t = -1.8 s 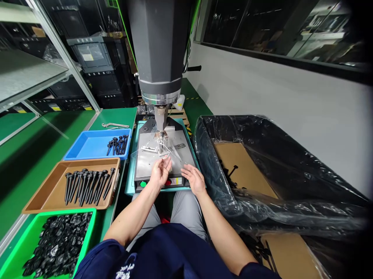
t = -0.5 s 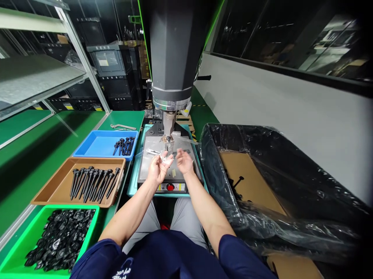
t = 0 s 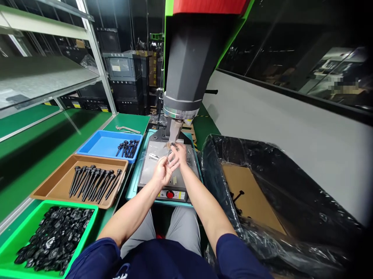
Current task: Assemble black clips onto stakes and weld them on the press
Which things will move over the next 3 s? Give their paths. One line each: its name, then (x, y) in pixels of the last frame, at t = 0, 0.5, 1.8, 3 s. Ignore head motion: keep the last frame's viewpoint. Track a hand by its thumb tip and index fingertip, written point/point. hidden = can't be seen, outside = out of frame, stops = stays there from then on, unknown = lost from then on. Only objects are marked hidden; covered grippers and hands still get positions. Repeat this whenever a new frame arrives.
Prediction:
black plastic stake: (173, 148) (171, 149) (174, 192) (160, 192)
left hand: (167, 157)/(166, 159) (168, 155)/(166, 157) (175, 201)/(172, 190) (163, 188)/(164, 186)
right hand: (173, 146)/(173, 144) (172, 145)/(174, 144) (171, 197)/(178, 188) (158, 203)/(163, 206)

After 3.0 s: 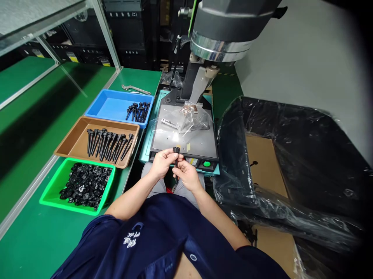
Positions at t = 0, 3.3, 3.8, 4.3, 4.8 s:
black plastic stake: (176, 159) (129, 144) stops
small black clip: hidden hidden (94, 174) (177, 157) (176, 163)
left hand: (178, 154)/(178, 153) (101, 191)/(101, 189) (95, 177)/(96, 170) (177, 163)/(176, 154) (178, 168)/(178, 160)

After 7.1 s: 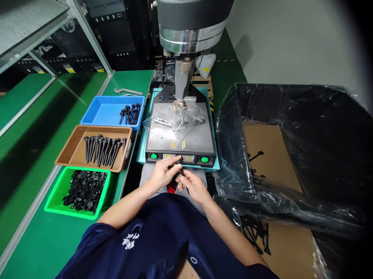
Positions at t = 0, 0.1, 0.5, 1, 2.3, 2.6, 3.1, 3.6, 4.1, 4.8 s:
black plastic stake: (182, 174) (187, 184) (168, 149) (182, 141) (180, 108) (177, 107) (176, 105) (176, 109) stops
small black clip: (180, 167) (181, 165) (168, 147) (185, 138) (182, 106) stops
clear plastic film: (178, 117) (178, 117) (178, 117) (178, 117) (172, 115) (171, 114) (172, 115) (173, 117) (175, 118) (179, 121)
left hand: (181, 165)/(183, 157) (183, 168)/(185, 160) (167, 149)/(168, 147) (177, 140)/(180, 143) (170, 117)/(169, 117) (170, 114)/(169, 115) (170, 114)/(168, 115) (170, 116)/(169, 117) (173, 119)/(171, 121) (171, 120)/(170, 120)
right hand: (180, 175)/(176, 176) (183, 170)/(179, 168) (169, 148)/(168, 146) (185, 141)/(185, 134) (179, 109)/(180, 103) (176, 105)/(180, 100) (178, 105)/(179, 102) (184, 110)/(186, 105) (191, 116)/(196, 107) (184, 125)/(185, 122)

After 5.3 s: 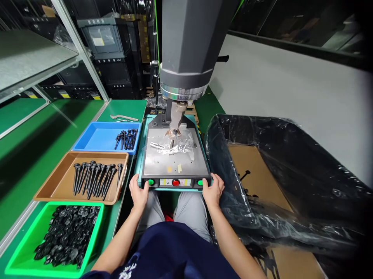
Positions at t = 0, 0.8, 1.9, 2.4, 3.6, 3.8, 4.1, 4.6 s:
black plastic stake: (173, 139) (173, 139) (173, 139) (173, 139) (175, 174) (176, 177) (172, 182) (168, 177)
small black clip: (175, 133) (175, 133) (175, 133) (175, 133) (179, 166) (181, 171) (175, 179) (165, 166)
left hand: (148, 181)/(140, 174) (149, 181)/(143, 175) (163, 154)/(169, 156) (166, 144)/(168, 144) (165, 156)/(169, 156) (177, 182)/(177, 174) (176, 182)/(178, 176) (171, 181)/(172, 176)
right hand: (203, 178)/(209, 173) (201, 183)/(209, 176) (196, 178)/(194, 173) (176, 145)/(179, 137) (178, 171)/(177, 165) (178, 177)/(178, 168) (171, 184)/(172, 175) (175, 185)/(170, 182)

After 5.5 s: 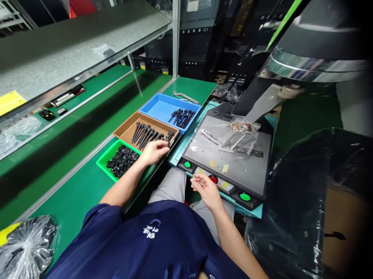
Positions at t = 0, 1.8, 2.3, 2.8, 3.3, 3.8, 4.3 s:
black plastic stake: hidden hidden hidden outside (212, 186) (214, 187) (216, 187)
left hand: (170, 150)/(170, 148) (126, 159)/(125, 158) (168, 166)/(169, 159) (211, 183)/(211, 176) (207, 184)/(211, 178) (209, 184)/(214, 178) (212, 183)/(216, 177)

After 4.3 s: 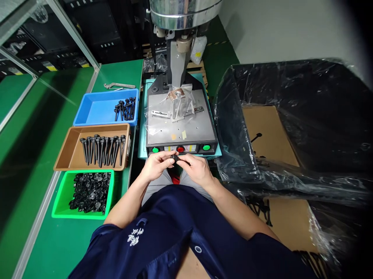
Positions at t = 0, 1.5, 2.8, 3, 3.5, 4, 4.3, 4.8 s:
black plastic stake: (180, 160) (195, 131) (177, 116) (184, 108) (179, 103) (177, 98) stops
small black clip: (175, 158) (202, 116) (187, 105) (185, 103) (179, 96) (178, 93) stops
clear plastic film: (180, 104) (180, 104) (175, 101) (172, 103) (169, 103) stops
left hand: (175, 160)/(177, 152) (164, 124)/(164, 122) (172, 105)/(177, 103) (172, 107)/(177, 106) (171, 105)/(173, 99) stops
right hand: (178, 161)/(176, 161) (202, 115)/(197, 116) (174, 113)/(173, 109) (182, 106)/(184, 101) (176, 99)/(176, 94) (175, 93)/(174, 89) (173, 95)/(177, 91) (176, 94)/(176, 91)

